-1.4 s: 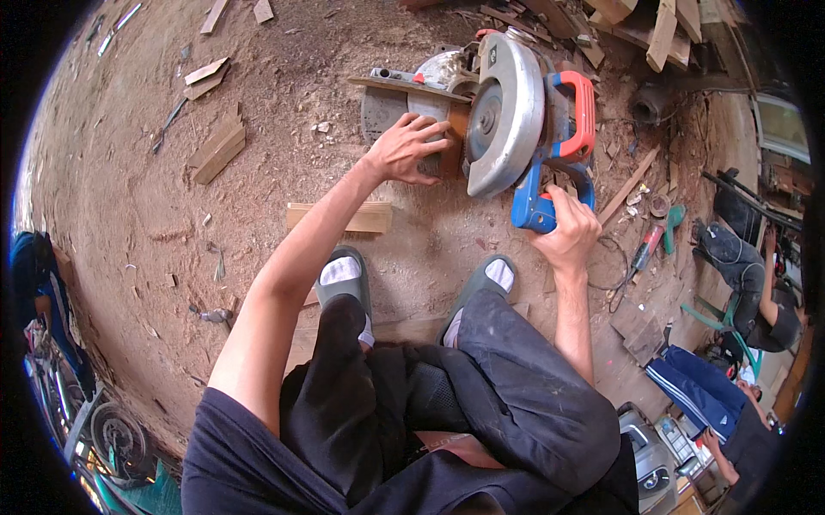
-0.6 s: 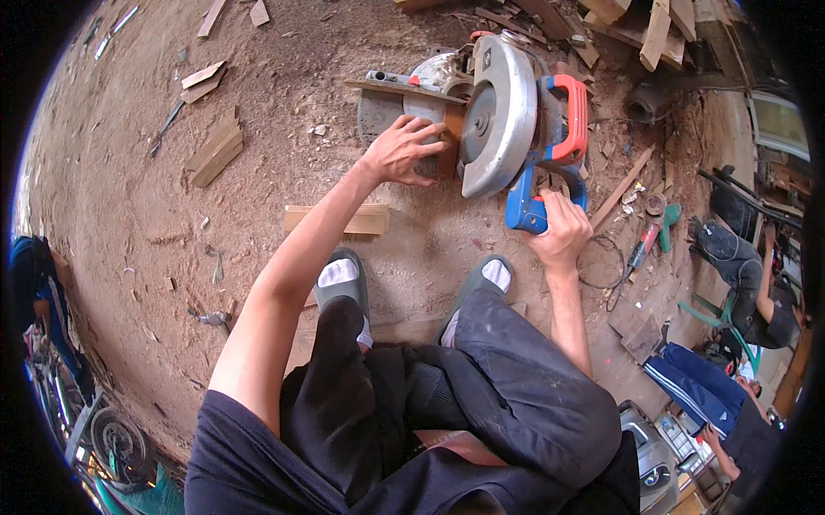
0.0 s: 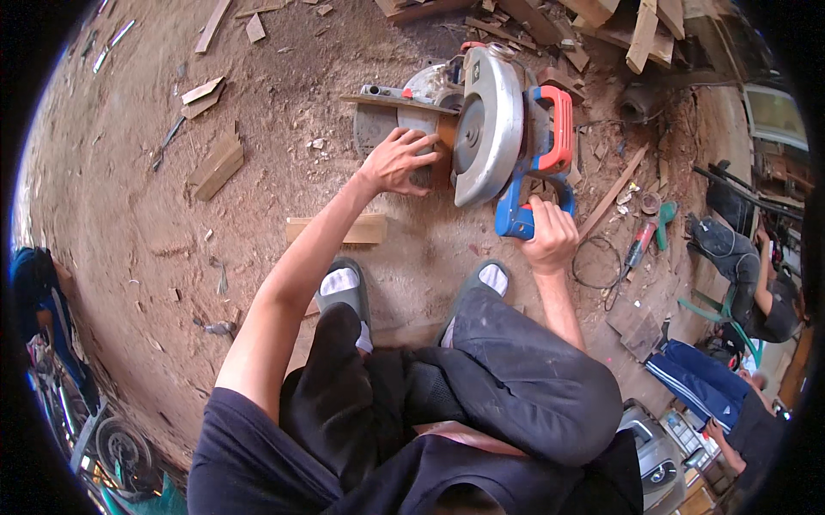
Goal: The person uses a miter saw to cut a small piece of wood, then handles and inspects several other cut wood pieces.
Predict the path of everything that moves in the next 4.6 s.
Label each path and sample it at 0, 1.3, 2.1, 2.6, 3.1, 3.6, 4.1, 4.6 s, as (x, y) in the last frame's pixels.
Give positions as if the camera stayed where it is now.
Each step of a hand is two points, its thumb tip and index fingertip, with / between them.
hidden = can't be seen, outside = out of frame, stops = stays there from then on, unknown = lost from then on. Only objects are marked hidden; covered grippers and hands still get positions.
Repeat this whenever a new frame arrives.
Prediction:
left hand: (424, 191)/(435, 156) (421, 195)/(411, 170) (420, 194)/(412, 168) (420, 195)/(414, 167) (422, 195)/(416, 173) (426, 193)/(424, 185) stops

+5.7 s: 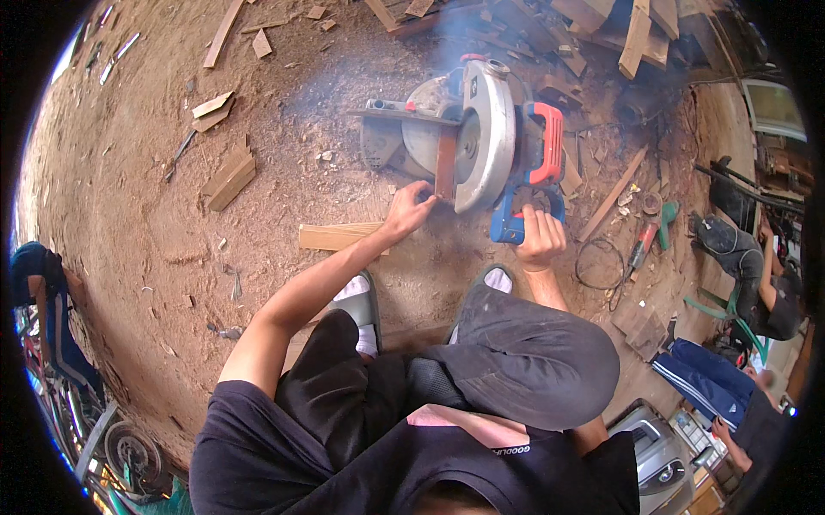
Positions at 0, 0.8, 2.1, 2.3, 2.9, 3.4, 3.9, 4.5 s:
miter saw with blue and orange handles: (494, 143) (495, 142) (490, 137) (501, 137) (516, 124) stops
flat reddish-brown wood piece: (446, 166) (447, 165) (437, 164) (431, 164) (414, 178) (440, 221) (458, 244) (473, 245)
left hand: (437, 198)/(430, 190) (439, 197)/(432, 192) (425, 197)/(418, 196) (409, 189)/(403, 191) (386, 193)/(381, 192) (401, 227)/(401, 229) (422, 237)/(419, 243) (441, 239)/(448, 254)
right hand: (519, 217)/(527, 206) (502, 223)/(528, 205) (499, 221)/(522, 202) (516, 215)/(542, 194) (585, 185)/(616, 163) (472, 248)/(476, 227) (512, 239)/(490, 222) (504, 247)/(492, 235)

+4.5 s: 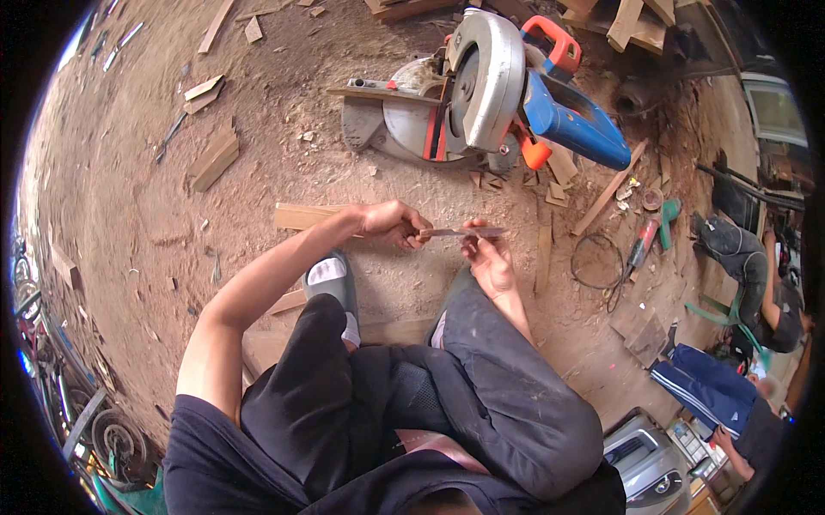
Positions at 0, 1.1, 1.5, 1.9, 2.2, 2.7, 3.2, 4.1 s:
flat reddish-brown wood piece: (462, 232) (552, 247) (550, 247) (516, 211) (488, 178) (472, 149) (481, 167) (503, 200)
left hand: (427, 224)/(435, 241) (423, 255)/(424, 254) (419, 254)/(418, 255) (430, 246)/(436, 242) (421, 223)/(429, 219) (406, 201)/(415, 197) (421, 85)/(433, 76) (446, 91)/(452, 81)
right hand: (494, 235)/(482, 222) (557, 251)/(565, 245) (553, 252)/(559, 248) (527, 224)/(530, 220) (503, 195)/(500, 191) (474, 170)/(477, 164) (484, 189)/(485, 183) (506, 222)/(506, 218)

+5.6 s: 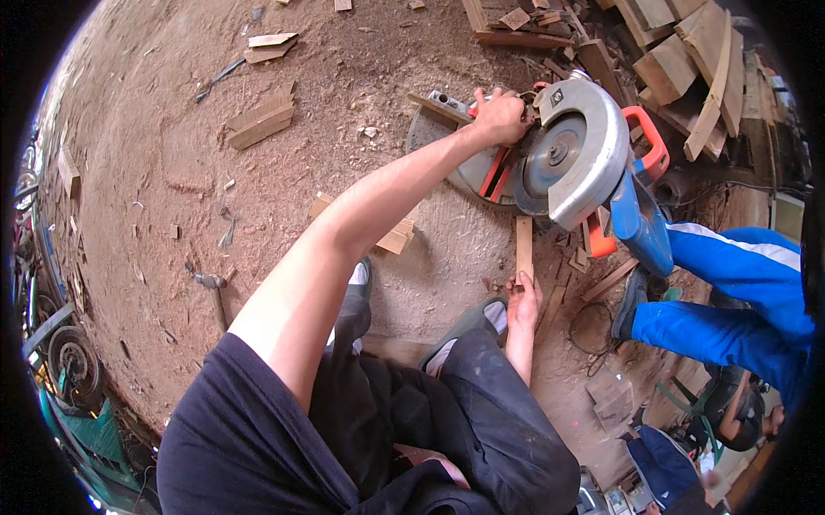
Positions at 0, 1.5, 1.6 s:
left hand: (530, 122)/(519, 116) (487, 112)/(490, 107) (476, 109)/(480, 105)
right hand: (522, 273)/(524, 268) (536, 281)/(536, 278) (537, 281)/(537, 278)

